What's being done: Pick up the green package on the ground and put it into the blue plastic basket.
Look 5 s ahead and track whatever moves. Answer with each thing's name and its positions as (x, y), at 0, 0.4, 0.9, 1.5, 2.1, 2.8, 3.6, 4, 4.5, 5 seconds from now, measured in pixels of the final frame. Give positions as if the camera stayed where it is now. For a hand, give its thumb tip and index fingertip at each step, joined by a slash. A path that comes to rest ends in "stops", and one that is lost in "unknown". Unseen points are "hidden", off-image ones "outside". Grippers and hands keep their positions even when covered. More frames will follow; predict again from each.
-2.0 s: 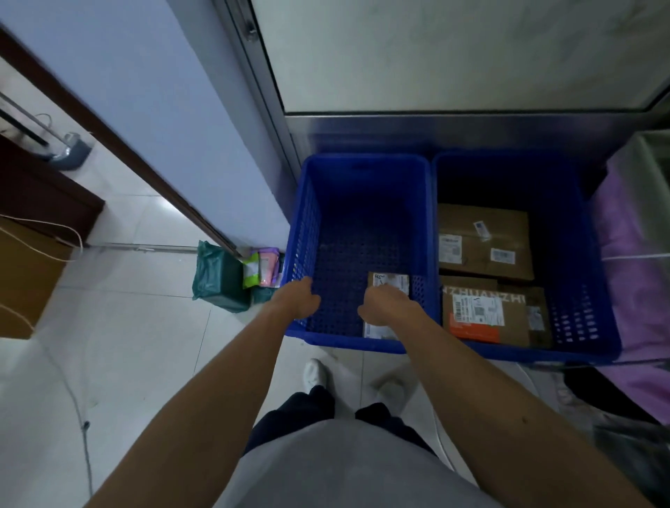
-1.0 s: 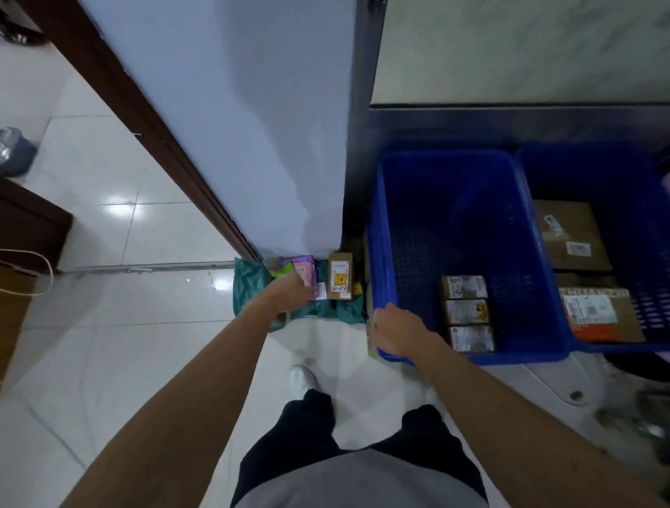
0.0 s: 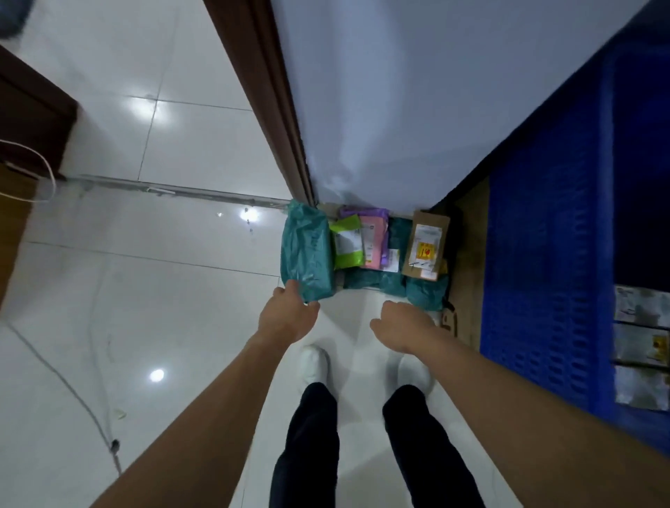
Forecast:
large green plastic package with white label: (308, 250) (312, 250) (313, 249) (299, 253) (317, 249) (491, 219) hidden hidden hidden outside
left hand: (315, 301)/(298, 287) (313, 277)/(288, 262) (335, 269)/(298, 264) (321, 267)/(283, 269) (344, 274)/(289, 267) (624, 295)/(447, 205) unknown
right hand: (376, 320)/(386, 319) (327, 275)/(332, 284) (325, 282)/(326, 278) (331, 291)/(335, 291) (345, 289)/(344, 293) (532, 322)/(543, 280) unknown

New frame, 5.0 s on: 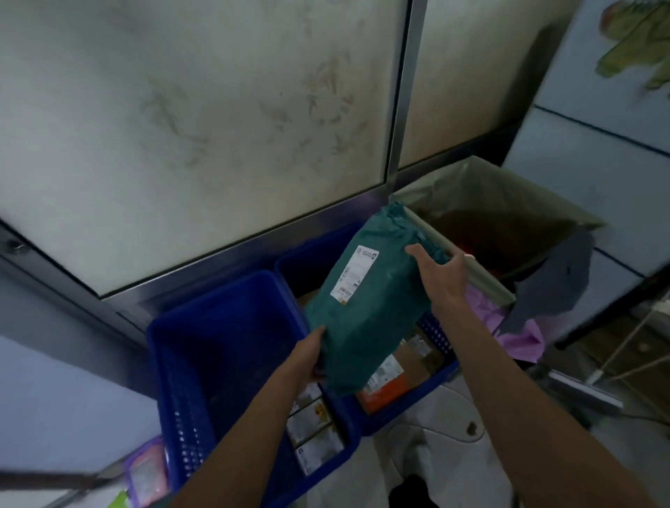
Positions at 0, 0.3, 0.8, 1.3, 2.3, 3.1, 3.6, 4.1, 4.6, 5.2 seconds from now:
large green plastic package with white label: (372, 296) (376, 282) (361, 262) (362, 281) (361, 325) (363, 323) (366, 317) stops
left hand: (329, 326)/(332, 344) (348, 303)/(342, 322) (321, 296)/(322, 287) (324, 301)/(327, 299) (343, 343)/(331, 343) (362, 346)/(351, 349) (362, 334)/(345, 338) (302, 403)/(277, 407) outside outside
right hand: (407, 242)/(442, 248) (421, 235)/(432, 241) (414, 239)/(415, 242) (412, 257)/(412, 256) (405, 316)/(401, 308) (401, 319)/(407, 315) (400, 319)/(407, 325) (354, 373)/(368, 372) outside/(266, 501) outside

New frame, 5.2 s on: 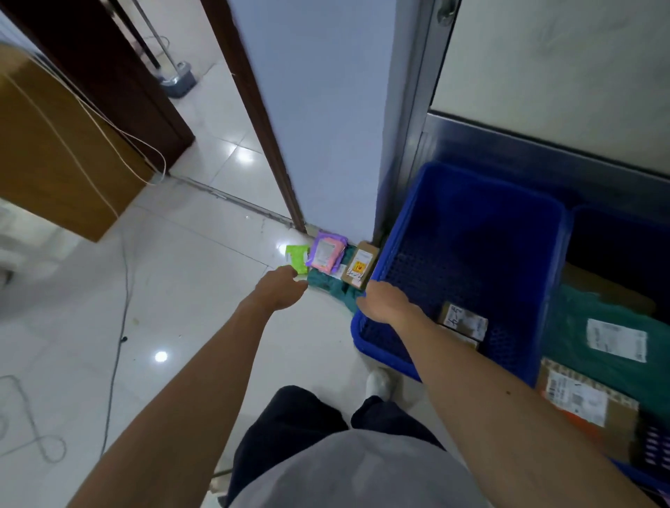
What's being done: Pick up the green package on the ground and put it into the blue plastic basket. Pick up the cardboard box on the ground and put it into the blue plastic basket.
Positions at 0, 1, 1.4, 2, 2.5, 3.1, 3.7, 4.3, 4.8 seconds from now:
small cardboard box marked 4-4: (360, 265) (360, 265) (360, 265) (361, 265) (351, 254) (340, 194) (417, 173) (441, 184) (459, 208)
left hand: (303, 282)/(295, 274) (303, 253)/(304, 255) (320, 277)/(322, 275) (341, 283)/(350, 277) (327, 271)/(336, 266) (307, 204)/(315, 201) (391, 178)/(377, 187) (428, 191)/(418, 203) (430, 189)/(419, 200)
right hand: (363, 297)/(370, 298) (325, 271)/(326, 277) (341, 286)/(343, 292) (357, 281)/(368, 281) (356, 266)/(362, 270) (342, 218)/(343, 218) (424, 212)/(432, 205) (456, 222)/(464, 239) (478, 227)/(483, 243)

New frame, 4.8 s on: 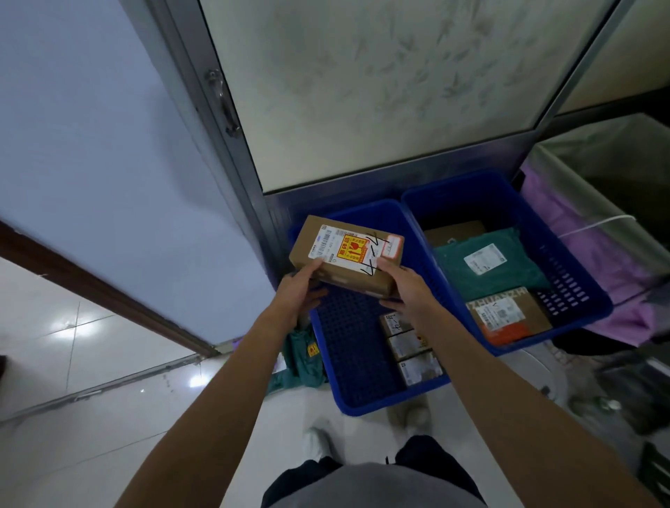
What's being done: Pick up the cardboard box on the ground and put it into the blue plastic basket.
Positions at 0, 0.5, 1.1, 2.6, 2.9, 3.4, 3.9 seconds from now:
small cardboard box marked 4-4: (348, 255) (368, 289) (380, 350) (377, 380) (383, 373) (376, 380) (376, 380)
left hand: (323, 260)/(318, 270) (350, 295)/(337, 291) (358, 347)/(346, 325) (370, 375)/(361, 359) (384, 367)/(373, 360) (391, 354)/(376, 351) (318, 355)/(315, 361)
right hand: (375, 262)/(383, 268) (406, 284)/(401, 286) (404, 346)/(404, 346) (393, 362)/(386, 344) (410, 356)/(410, 346) (424, 352)/(433, 357) (366, 343)/(375, 346)

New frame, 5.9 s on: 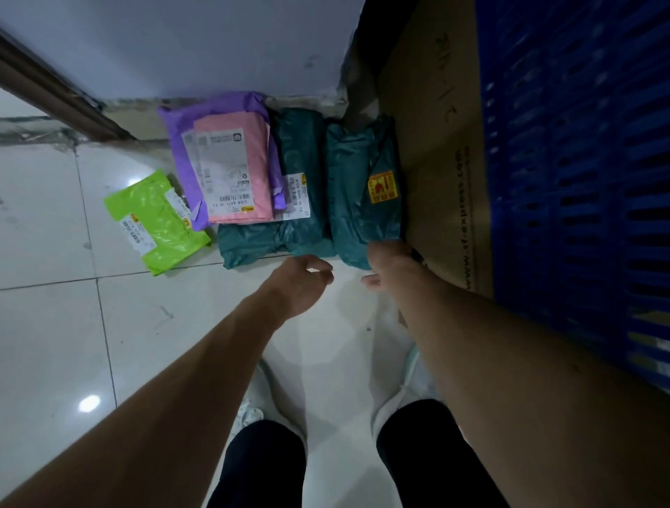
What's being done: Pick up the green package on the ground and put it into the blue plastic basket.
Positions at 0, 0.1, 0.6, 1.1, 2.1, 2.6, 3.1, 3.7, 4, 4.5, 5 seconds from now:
small green plastic package marked 3-2: (363, 192) (363, 192) (367, 189) (408, 160) hidden hidden hidden hidden hidden hidden hidden
left hand: (335, 282)/(341, 275) (331, 284)/(337, 278) (334, 262)/(337, 254) (420, 293)/(380, 197) unknown
right hand: (367, 247)/(373, 245) (371, 249)/(374, 251) (392, 215)/(404, 230) (423, 170)/(419, 202) unknown

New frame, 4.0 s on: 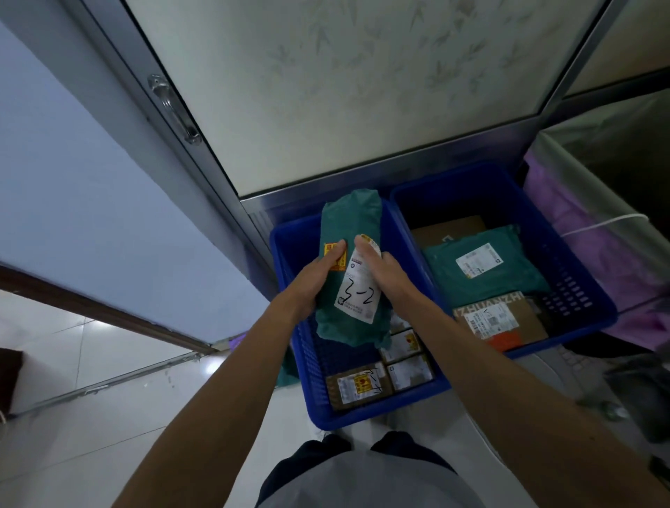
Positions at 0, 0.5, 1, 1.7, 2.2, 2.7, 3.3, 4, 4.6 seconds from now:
small green plastic package marked 3-2: (352, 269) (314, 292) (313, 294) (336, 282) (340, 311) (344, 321) (344, 331) (347, 344) (347, 344)
left hand: (349, 244)/(360, 261) (302, 272)/(322, 285) (294, 265)/(320, 281) (313, 268)/(332, 275) (311, 299)/(303, 310) (320, 319)/(312, 324) (326, 336)/(311, 335) (329, 360)/(309, 337) (333, 352)/(309, 340)
right hand: (351, 239)/(355, 255) (339, 271)/(328, 288) (326, 288)/(315, 301) (356, 286)/(356, 286) (362, 288)/(362, 296) (371, 304)/(374, 310) (367, 323)/(374, 322) (364, 341)/(367, 334) (370, 346)/(368, 334)

